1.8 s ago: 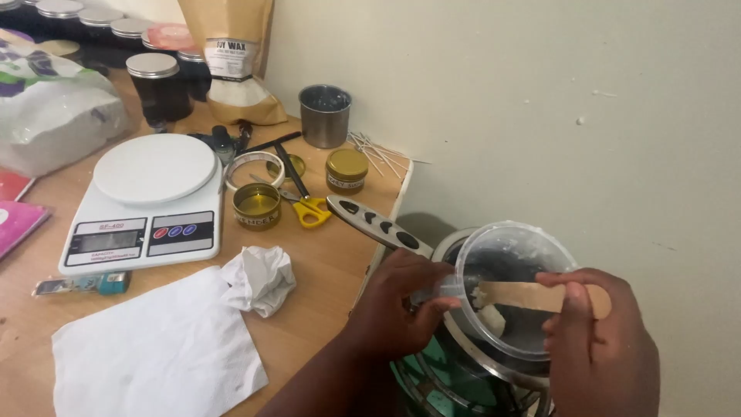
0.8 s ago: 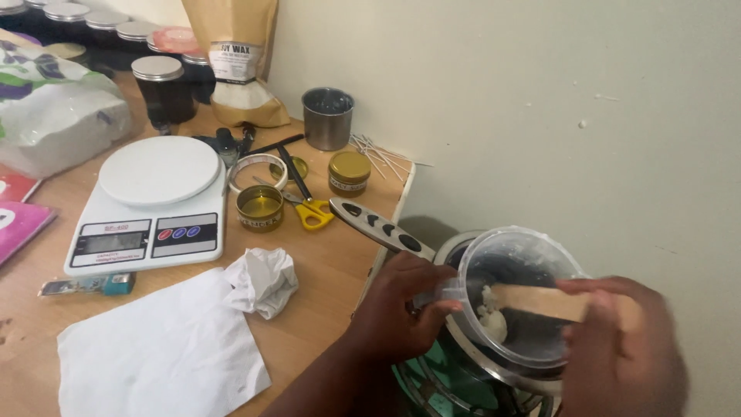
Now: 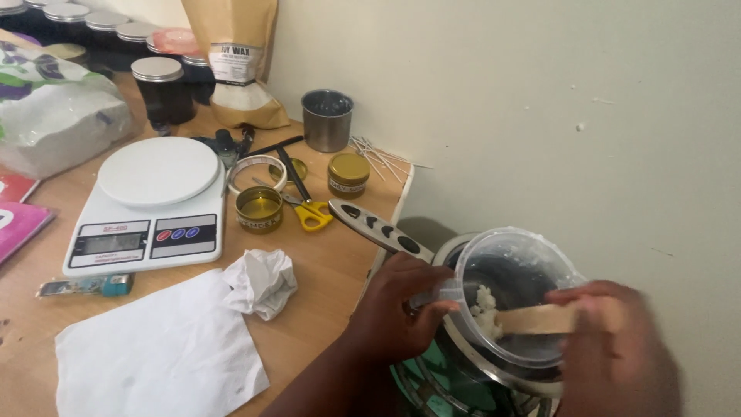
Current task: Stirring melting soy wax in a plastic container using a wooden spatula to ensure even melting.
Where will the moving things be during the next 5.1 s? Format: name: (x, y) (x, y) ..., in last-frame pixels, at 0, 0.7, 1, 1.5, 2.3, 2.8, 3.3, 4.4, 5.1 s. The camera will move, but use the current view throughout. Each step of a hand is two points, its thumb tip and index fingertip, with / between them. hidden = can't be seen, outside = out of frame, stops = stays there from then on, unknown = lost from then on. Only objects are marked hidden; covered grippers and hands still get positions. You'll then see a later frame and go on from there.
flat wooden spatula: (556, 319) (540, 314) (546, 303) (542, 319) (545, 309) (575, 313) (544, 313) (556, 308) (555, 307)
right hand: (587, 295)/(558, 301) (566, 300)/(529, 305) (590, 301)/(556, 295) (580, 295)/(544, 305) (577, 293)/(547, 299) (624, 303)/(595, 307) (576, 294)/(546, 300) (586, 298)/(554, 293) (589, 299)/(558, 294)

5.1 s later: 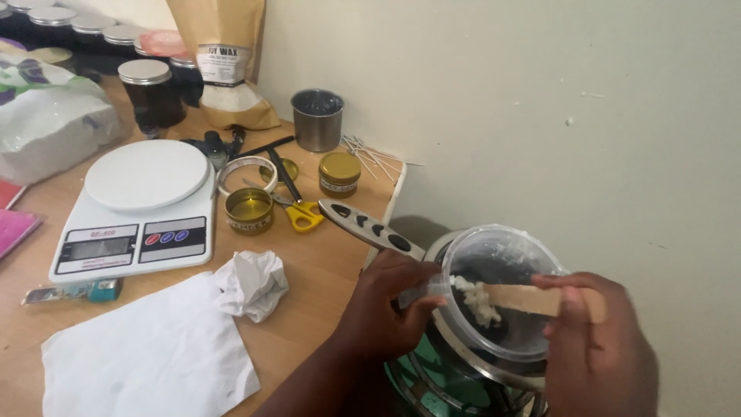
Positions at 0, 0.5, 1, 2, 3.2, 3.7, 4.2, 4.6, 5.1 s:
flat wooden spatula: (542, 301) (552, 317) (540, 313) (556, 305) (523, 308) (497, 310) (521, 311) (547, 304) (543, 312)
left hand: (449, 296)/(450, 270) (451, 300)/(449, 274) (447, 295)/(449, 278) (449, 298)/(448, 285) (446, 301)/(449, 287) (436, 297)/(439, 275) (445, 305)/(447, 269) stops
right hand: (575, 292)/(546, 288) (599, 290)/(562, 305) (574, 289)/(545, 294) (598, 293)/(564, 293) (548, 291)/(531, 289) (517, 290)/(492, 294) (552, 298)/(526, 291) (594, 306)/(561, 290) (577, 300)/(540, 299)

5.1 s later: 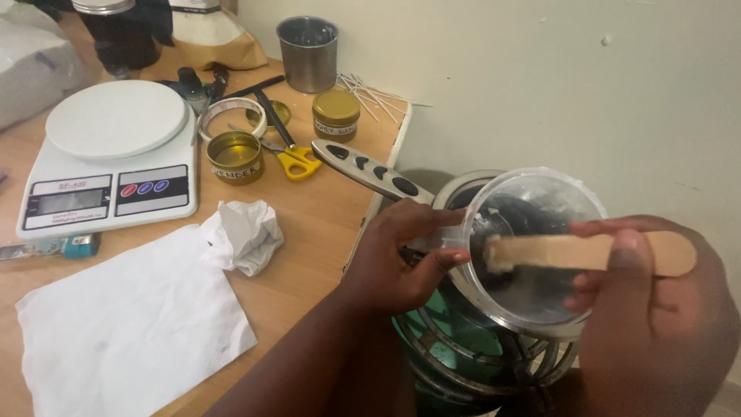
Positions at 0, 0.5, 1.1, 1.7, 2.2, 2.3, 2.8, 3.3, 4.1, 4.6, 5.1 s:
flat wooden spatula: (588, 251) (569, 242) (576, 260) (570, 245) (619, 245) (589, 240) (569, 250) (593, 257) (643, 251) (579, 265) (554, 208)
clear plastic jug with handle: (537, 246) (537, 244) (537, 247) (540, 245) (536, 239) (536, 241) (538, 245) (542, 250) (543, 250) (534, 235) (524, 221)
right hand: (636, 234)/(584, 237) (605, 260)/(562, 244) (612, 238)/(578, 250) (599, 254)/(565, 240) (698, 256)/(645, 233) (643, 236)/(611, 228) (616, 233)/(574, 239) (643, 239)/(593, 246) (735, 256)/(652, 238) (626, 236)/(578, 248) (584, 175)/(559, 172)

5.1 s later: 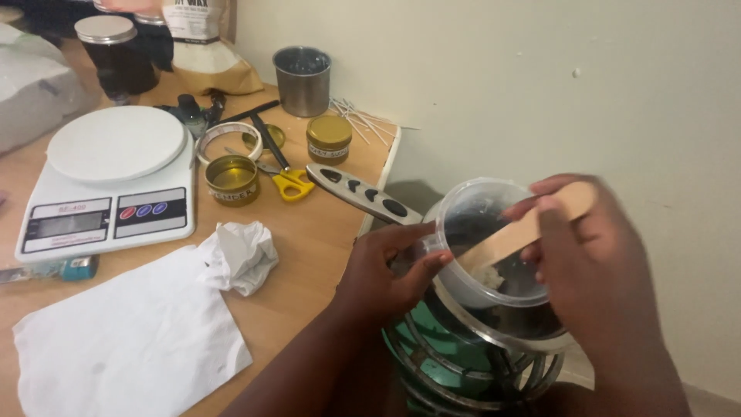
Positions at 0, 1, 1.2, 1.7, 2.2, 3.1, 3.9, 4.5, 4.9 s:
flat wooden spatula: (526, 229) (521, 237) (526, 263) (593, 241) (558, 258) (538, 264) (554, 269) (536, 254) (567, 239)
clear plastic jug with handle: (500, 241) (507, 246) (510, 247) stops
left hand: (448, 257)/(443, 226) (452, 263)/(454, 230) (451, 262)/(459, 233) (453, 262)/(456, 232) (455, 266)/(459, 240) (457, 264)/(460, 236) (457, 263)/(460, 237) (456, 264)/(469, 244) (457, 266)/(462, 235)
right hand: (550, 199)/(529, 197) (553, 218)/(513, 225) (547, 230)/(511, 259) (641, 229)/(589, 226) (602, 238)/(566, 245) (571, 239)/(536, 252) (585, 245)/(555, 263) (555, 265)/(521, 251) (613, 238)/(599, 229)

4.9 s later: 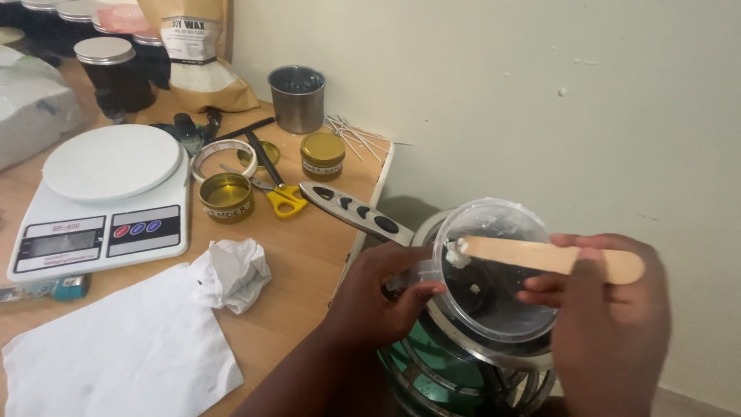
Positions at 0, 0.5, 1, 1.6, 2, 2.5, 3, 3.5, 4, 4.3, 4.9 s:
flat wooden spatula: (550, 257) (530, 265) (540, 271) (525, 269) (546, 275) (560, 276) (540, 267) (565, 267) (526, 291) (560, 271) (519, 271)
right hand: (594, 257)/(580, 248) (553, 252)/(530, 255) (569, 258)/(544, 260) (559, 252)/(528, 260) (577, 251)/(546, 264) (597, 256)/(564, 260) (572, 253)/(546, 260) (605, 249)/(565, 254) (552, 259)/(516, 278) (592, 258)/(549, 261) (541, 249)/(515, 258)

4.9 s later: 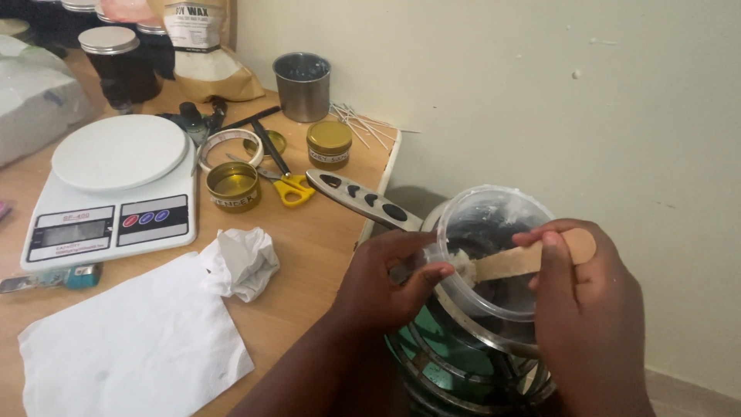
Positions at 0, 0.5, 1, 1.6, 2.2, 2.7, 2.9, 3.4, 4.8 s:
flat wooden spatula: (533, 257) (562, 256) (569, 252) (552, 255) (547, 257) (526, 250) (548, 251) (573, 251) (538, 258)
right hand: (556, 234)/(528, 245) (588, 234)/(559, 247) (613, 235)/(567, 243) (587, 236)/(551, 245) (577, 233)/(543, 245) (551, 239)/(516, 246) (584, 231)/(554, 245) (618, 235)/(577, 243) (568, 235)/(535, 247)

